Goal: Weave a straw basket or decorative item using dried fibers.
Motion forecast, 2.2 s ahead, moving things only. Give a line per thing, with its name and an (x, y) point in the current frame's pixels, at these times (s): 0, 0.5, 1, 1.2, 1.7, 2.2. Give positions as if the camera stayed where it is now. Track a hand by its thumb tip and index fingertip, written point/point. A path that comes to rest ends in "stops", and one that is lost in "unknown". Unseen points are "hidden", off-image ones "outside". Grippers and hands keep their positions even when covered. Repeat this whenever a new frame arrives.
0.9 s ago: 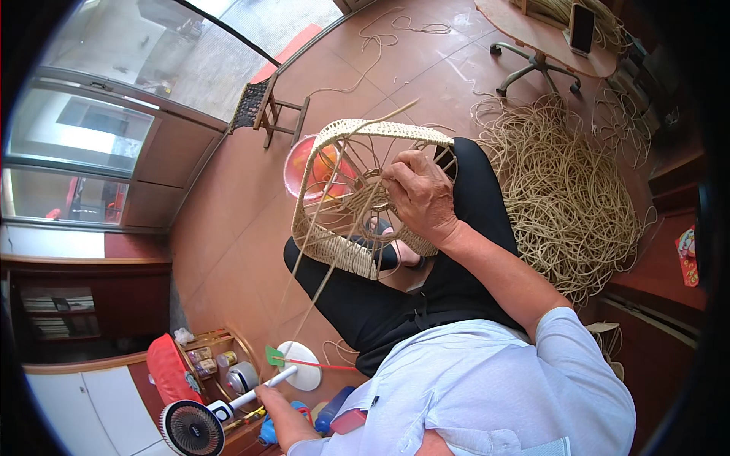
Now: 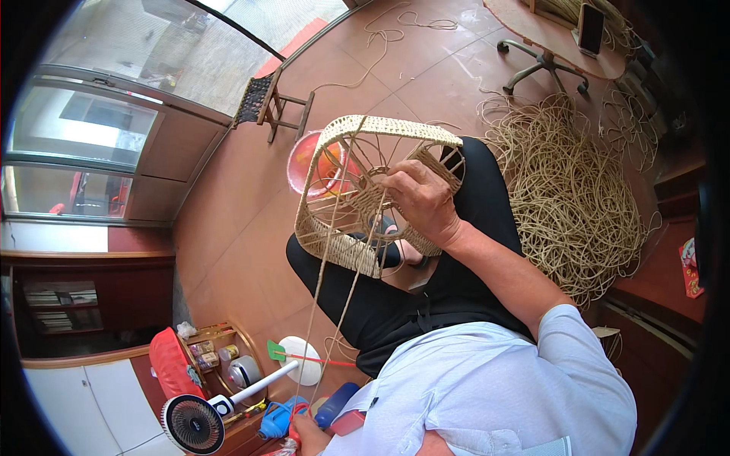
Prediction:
long straw weaving cord: (351, 290) (366, 300) (382, 279) (390, 278) (436, 226) (400, 238)
left hand: (294, 415)/(298, 421) (326, 406)/(327, 412) (322, 373)/(324, 374) (335, 310)/(329, 299) (418, 241)/(422, 230) (386, 163)/(377, 156)
right hand: (391, 187)/(392, 184) (398, 178)/(397, 176) (398, 165)/(405, 157) (396, 164)/(405, 158) (395, 167)/(397, 162) (396, 175)/(395, 166)

